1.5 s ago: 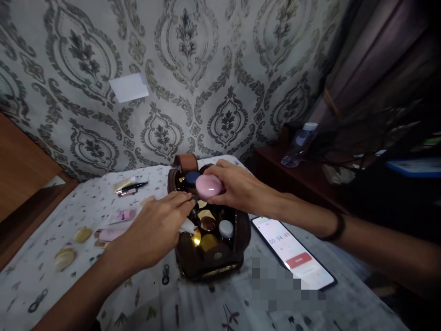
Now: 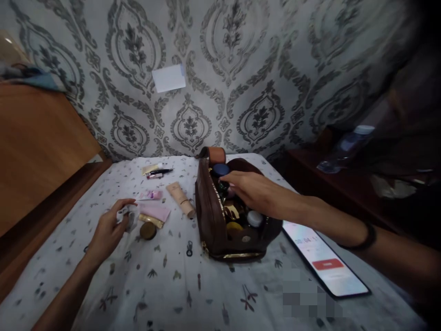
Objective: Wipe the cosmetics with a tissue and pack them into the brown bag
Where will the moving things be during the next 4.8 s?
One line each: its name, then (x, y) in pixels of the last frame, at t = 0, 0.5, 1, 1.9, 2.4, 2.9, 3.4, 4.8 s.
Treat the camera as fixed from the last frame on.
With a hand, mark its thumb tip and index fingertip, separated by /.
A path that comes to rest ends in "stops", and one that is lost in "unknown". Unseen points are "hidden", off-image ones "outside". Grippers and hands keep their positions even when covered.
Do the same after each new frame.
pink tube with dark cap: (154, 211) (154, 211) (148, 213) (136, 239) (159, 270) (162, 256) (152, 271) (114, 274)
white tissue: (124, 213) (114, 212) (135, 210) (98, 241) (113, 246) (128, 250) (124, 250) hidden
left hand: (131, 214)/(136, 202) (114, 214)/(122, 202) (130, 216)/(143, 201) (111, 239)/(121, 221) unknown
right hand: (231, 187)/(219, 183) (228, 185)/(220, 185) (188, 265)/(172, 265) (169, 241)/(165, 238) (180, 259)/(165, 257) (179, 257)/(167, 242) (164, 279)/(157, 258) (140, 283)/(139, 266)

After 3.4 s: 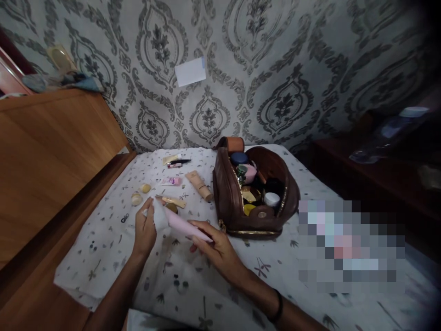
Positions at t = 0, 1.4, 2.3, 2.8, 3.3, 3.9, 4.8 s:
pink tube with dark cap: (185, 227) (158, 229) (169, 243) (163, 241) (164, 241) (164, 238) (165, 234)
white tissue: (158, 216) hidden hidden (139, 229) hidden hidden hidden
left hand: (154, 201)/(165, 203) (161, 242)/(172, 218) (155, 242)/(167, 229) (141, 234)/(146, 220) (146, 241)/(158, 230) (139, 233)/(147, 221) (149, 224)/(155, 217)
right hand: (192, 238)/(184, 225) (171, 243)/(169, 231) (178, 249)/(181, 241) (178, 247)/(177, 238) (176, 246)/(179, 241) (180, 247)/(179, 239) (178, 243)/(178, 233)

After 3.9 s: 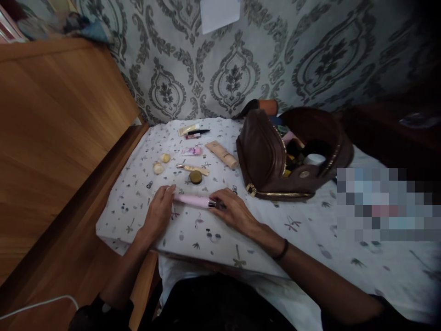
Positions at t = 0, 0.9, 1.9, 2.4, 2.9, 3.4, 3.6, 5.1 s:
pink tube with dark cap: (195, 200) (196, 196) (198, 196) (198, 196) (195, 195) (201, 198) (199, 195) (206, 193)
white tissue: hidden hidden hidden hidden hidden (191, 194) (179, 184) (189, 184)
left hand: (171, 196)/(176, 185) (178, 189)/(183, 183) (181, 193)/(189, 184) (178, 197)/(185, 188) (164, 197)/(170, 186) (192, 200)/(203, 192) (176, 186)/(183, 178) (190, 193)/(195, 179)
right hand: (210, 208)/(209, 202) (210, 204)/(208, 196) (212, 205)/(210, 198) (211, 205)/(210, 200) (213, 206)/(209, 197) (211, 206)/(213, 206) (212, 205)/(212, 205) (213, 199)/(212, 200)

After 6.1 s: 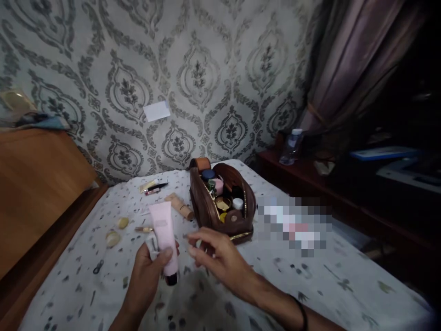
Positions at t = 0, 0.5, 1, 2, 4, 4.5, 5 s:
pink tube with dark cap: (165, 241) (268, 185) (240, 152) (211, 182) stops
white tissue: (152, 246) (215, 202) (217, 201) (221, 198) hidden (117, 234) (127, 231)
left hand: (173, 245)/(173, 241) (211, 202)/(224, 189) (203, 201)/(225, 186) (208, 203)/(227, 181) (101, 225)/(106, 225) (121, 234)/(121, 227) (130, 232)/(132, 229)
right hand: (185, 249)/(183, 243) (283, 161)/(280, 176) (249, 140)/(249, 152) (209, 178)/(220, 182) unknown

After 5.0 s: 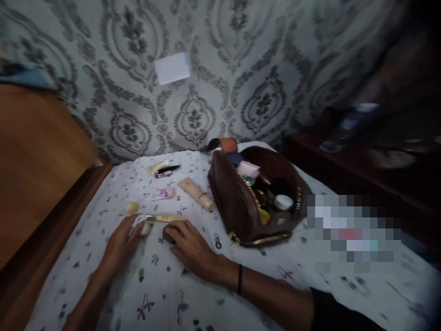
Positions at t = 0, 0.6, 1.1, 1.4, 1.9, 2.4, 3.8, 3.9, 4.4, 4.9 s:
white tissue: (140, 221) (172, 231) (167, 231) (168, 231) (177, 226) (198, 240) (189, 247) (189, 248) (188, 251) (189, 247)
small dark jar with gold lid: (170, 234) (171, 238) (172, 241) (173, 243) (181, 233) (191, 255) (197, 240) (196, 240) (196, 248) (198, 241)
left hand: (144, 224)/(145, 217) (168, 237)/(171, 224) (169, 236)/(169, 233) (171, 231)/(164, 226) (175, 232)/(178, 217) (192, 233)/(202, 233) (185, 243)/(193, 230) (188, 245)/(193, 230) (196, 252)/(196, 229) (195, 240)/(197, 225)
right hand: (173, 248)/(164, 236) (177, 248)/(173, 241) (177, 247)/(175, 234) (173, 254)/(171, 234) (180, 234)/(177, 226) (193, 250)/(188, 243) (198, 241)/(193, 232) (198, 241)/(192, 232) (200, 244)/(193, 246) (202, 242)/(192, 231)

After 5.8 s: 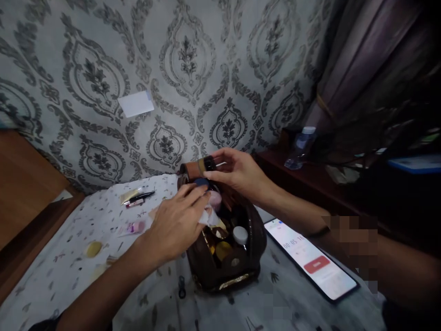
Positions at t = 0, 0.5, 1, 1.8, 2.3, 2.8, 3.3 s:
pink tube with dark cap: (205, 198) (205, 198) (205, 198) (205, 198) (204, 200) (207, 200) (192, 212)
white tissue: (209, 216) (206, 225) (203, 218) (203, 220) (207, 218) (151, 250) (104, 286)
small dark jar with gold lid: (207, 165) (195, 170) (198, 186) (199, 194) hidden hidden hidden
left hand: (204, 209)/(210, 196) (205, 212)/(209, 212) (191, 221)/(200, 212) (191, 223)/(199, 215) (198, 214)/(203, 209) (142, 241)/(147, 242) (95, 297)/(114, 271)
right hand: (203, 175)/(209, 161) (195, 177)/(194, 167) (198, 190)/(194, 183) (202, 184)/(201, 190) (211, 197)/(215, 204) (219, 199)/(215, 201) (163, 323)/outside

